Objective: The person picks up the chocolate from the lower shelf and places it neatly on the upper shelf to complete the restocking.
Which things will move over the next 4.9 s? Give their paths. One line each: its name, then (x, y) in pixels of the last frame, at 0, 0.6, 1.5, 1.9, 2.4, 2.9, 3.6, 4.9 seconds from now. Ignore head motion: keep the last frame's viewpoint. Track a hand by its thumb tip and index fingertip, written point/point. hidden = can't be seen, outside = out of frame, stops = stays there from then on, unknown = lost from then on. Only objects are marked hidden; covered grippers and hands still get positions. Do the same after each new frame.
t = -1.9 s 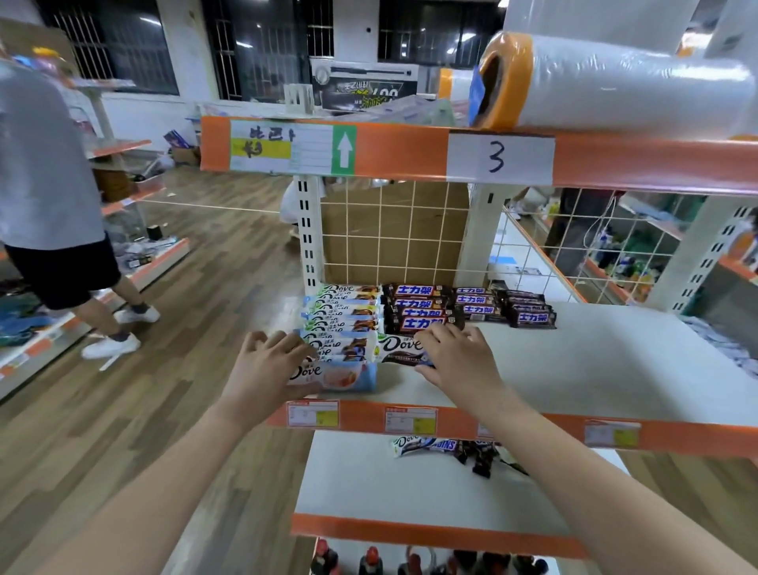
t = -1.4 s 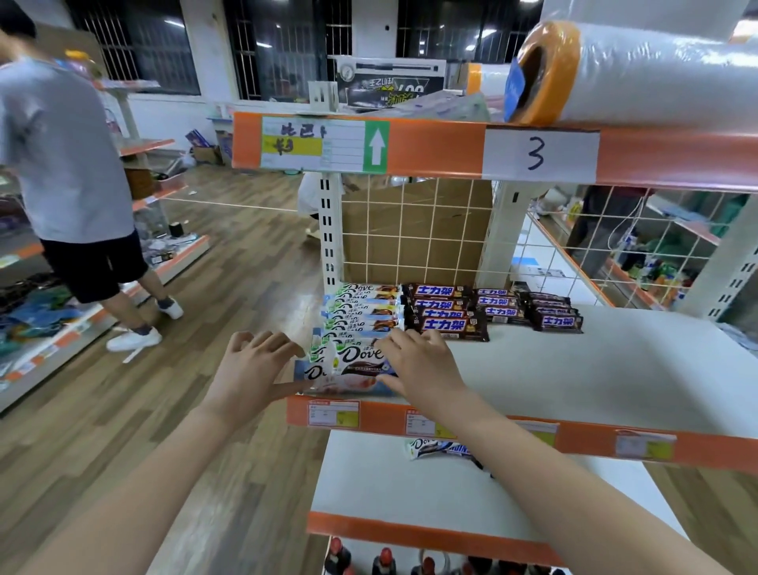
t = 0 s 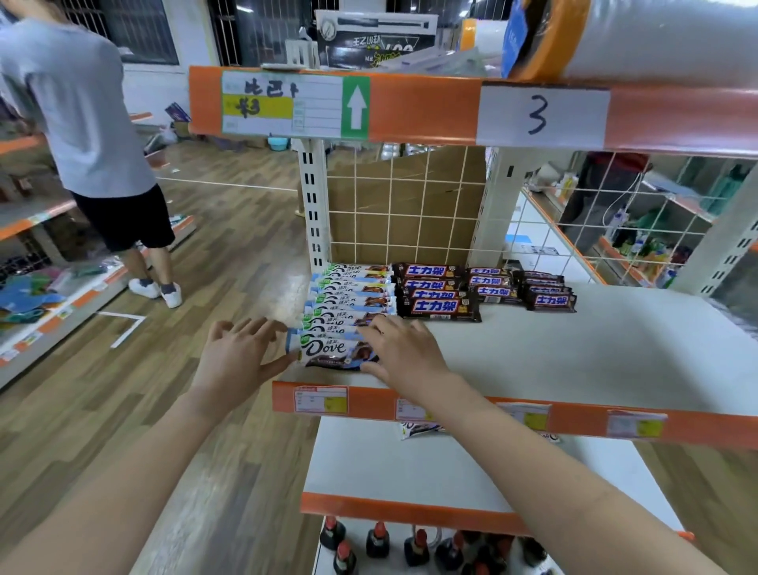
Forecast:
white and blue Dove chocolate bar: (335, 352) (351, 356) stops
left hand: (298, 353)/(282, 338) (384, 369)/(363, 349) (612, 462)/(577, 427) (594, 530)/(567, 499) outside/(509, 564) (510, 561)/(489, 542) (491, 481)/(483, 464) (490, 458)/(489, 452)
right hand: (356, 358)/(358, 323) (490, 369)/(485, 339) (666, 476)/(666, 452) (636, 538)/(629, 505) outside/(584, 565) outside/(566, 569) (530, 488)/(529, 474) (521, 440)/(525, 430)

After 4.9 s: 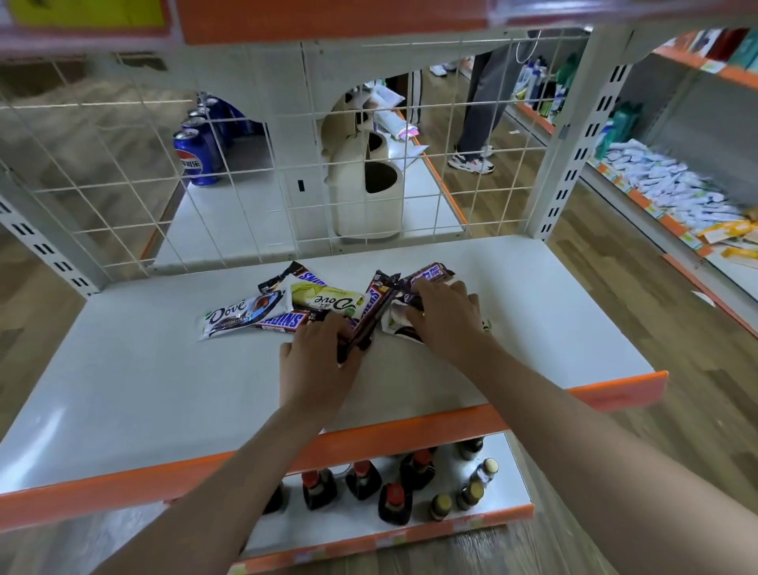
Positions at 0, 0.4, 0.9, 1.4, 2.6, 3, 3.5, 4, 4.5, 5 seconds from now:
long Snickers bar: (365, 325) (335, 349) (326, 367) (328, 375) (238, 484) hidden hidden hidden hidden outside
small Snickers bar: (412, 300) (411, 326) (406, 364) (408, 366) (483, 457) (593, 494) hidden hidden hidden outside
left hand: (354, 342)/(351, 332) (296, 367)/(301, 365) (330, 385)/(320, 362) (315, 411)/(310, 380) (225, 542)/(230, 456) (134, 569)/(120, 434) unknown
right hand: (408, 303)/(417, 288) (397, 338)/(406, 309) (397, 376)/(398, 339) (406, 367)/(399, 337) (491, 543)/(472, 463) outside unknown

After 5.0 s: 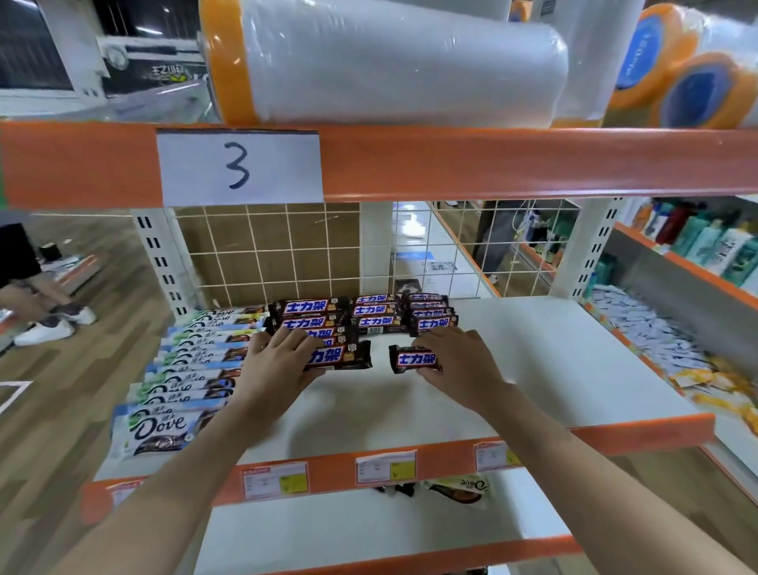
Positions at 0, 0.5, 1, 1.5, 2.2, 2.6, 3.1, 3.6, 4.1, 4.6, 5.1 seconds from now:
long Snickers bar: (328, 356) (321, 357) (317, 358) (323, 357) (324, 356) (324, 358) (309, 357) stops
small Snickers bar: (417, 358) (402, 350) (412, 353) (427, 345) (435, 331) stops
left hand: (319, 376)/(314, 347) (314, 374)/(310, 339) (311, 376)/(304, 348) (335, 362)/(327, 336) (350, 367)/(346, 338) (346, 372)/(342, 344) (366, 370)/(360, 342) (406, 370)/(399, 340) (466, 412)/(455, 378) (586, 543)/(559, 488) outside
right hand: (415, 362)/(412, 340) (402, 353)/(399, 335) (407, 358)/(408, 336) (424, 350)/(421, 326) (433, 340)/(437, 318) (435, 342)/(439, 320) (446, 347)/(455, 321) (475, 364)/(481, 336) (518, 409)/(517, 373) (604, 529)/(605, 484) outside/(521, 570)

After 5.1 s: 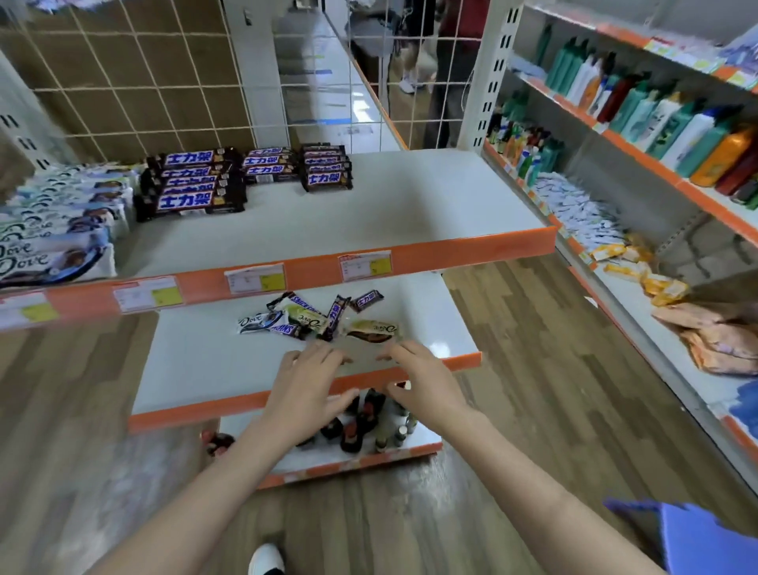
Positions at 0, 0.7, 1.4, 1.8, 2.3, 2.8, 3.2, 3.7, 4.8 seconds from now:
long Snickers bar: (334, 317) (334, 317) (334, 317) (334, 317) (331, 315) (310, 340) (308, 344) (299, 348) (286, 356)
small Snickers bar: (367, 300) (367, 300) (367, 300) (367, 300) (363, 304) (376, 309) (368, 321) (341, 339) (334, 362)
yellow-green Dove chocolate bar: (372, 331) (372, 331) (372, 331) (372, 331) (372, 331) (372, 331) (372, 331) (346, 363) (354, 351)
left hand: (359, 389)/(347, 367) (311, 420)/(304, 407) (325, 373)/(318, 356) (327, 354)/(325, 337) (326, 328)/(326, 314) (277, 379)/(291, 359) (299, 369)/(293, 359) (296, 362)/(289, 351) (285, 368)/(281, 355)
right hand: (388, 380)/(378, 353) (340, 412)/(336, 392) (344, 365)/(341, 351) (350, 353)/(348, 343) (363, 312)/(359, 289) (377, 310)/(369, 295) (372, 323)/(366, 310) (341, 338)/(332, 326) (341, 384)/(336, 365)

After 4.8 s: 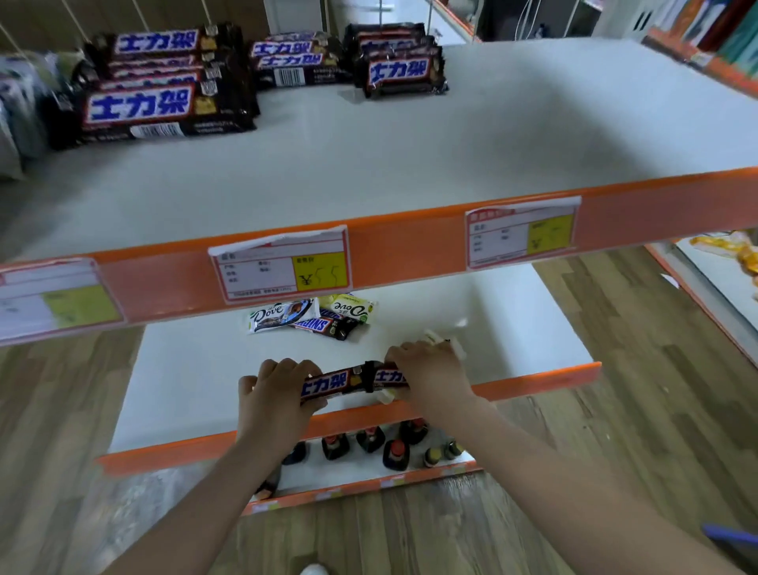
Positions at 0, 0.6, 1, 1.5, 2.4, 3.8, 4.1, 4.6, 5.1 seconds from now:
long Snickers bar: (332, 383) (319, 427) (329, 478) (342, 415) (140, 117) (150, 114) (143, 111) (143, 96) (163, 100)
small Snickers bar: (393, 376) (415, 411) (458, 462) (567, 395) (462, 90) (332, 45) (329, 38) (333, 27) (314, 35)
left hand: (325, 390)/(319, 370) (307, 445)/(304, 419) (320, 537)/(316, 484) (314, 443)/(292, 376) (128, 163)/(92, 65) (163, 135)/(148, 81) (157, 118)/(145, 59) (222, 62)/(210, 13) (239, 59)/(223, 20)
right hand: (411, 415)/(403, 386) (423, 406)/(404, 373) (451, 530)/(430, 455) (550, 402)/(516, 320) (442, 121)/(418, 26) (321, 70)/(317, 16) (319, 67)/(320, 18) (323, 55)/(320, 6) (302, 54)/(300, 12)

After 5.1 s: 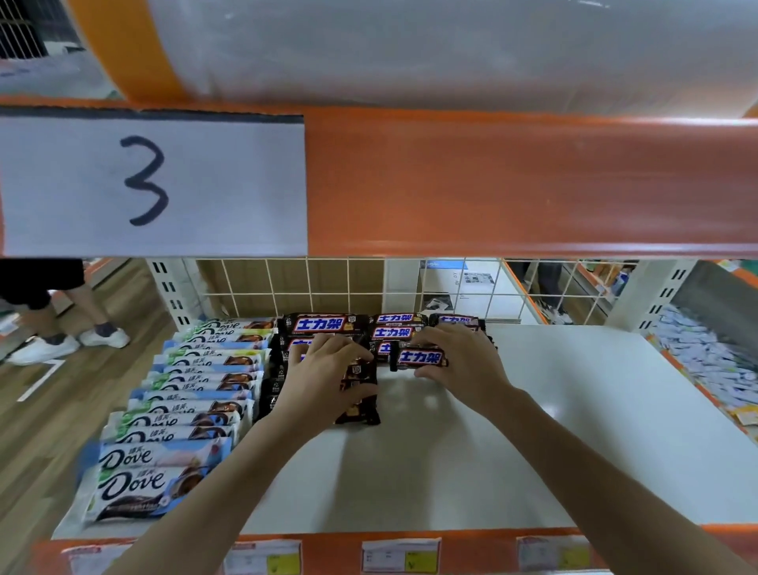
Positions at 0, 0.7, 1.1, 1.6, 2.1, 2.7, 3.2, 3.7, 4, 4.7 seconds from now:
long Snickers bar: (334, 403) (333, 403) (336, 404) (316, 408) stops
small Snickers bar: (419, 357) (402, 363) stops
left hand: (378, 380)/(371, 349) (371, 373)/(365, 346) (371, 376)/(364, 349) (393, 383)/(385, 353) (410, 408)/(404, 373) (441, 483)/(429, 436) outside/(449, 552) outside outside outside
right hand: (411, 369)/(413, 341) (390, 362)/(390, 340) (406, 361)/(405, 331) (456, 387)/(450, 361) (469, 415)/(464, 385) (502, 477)/(493, 438) outside/(510, 562) outside outside outside

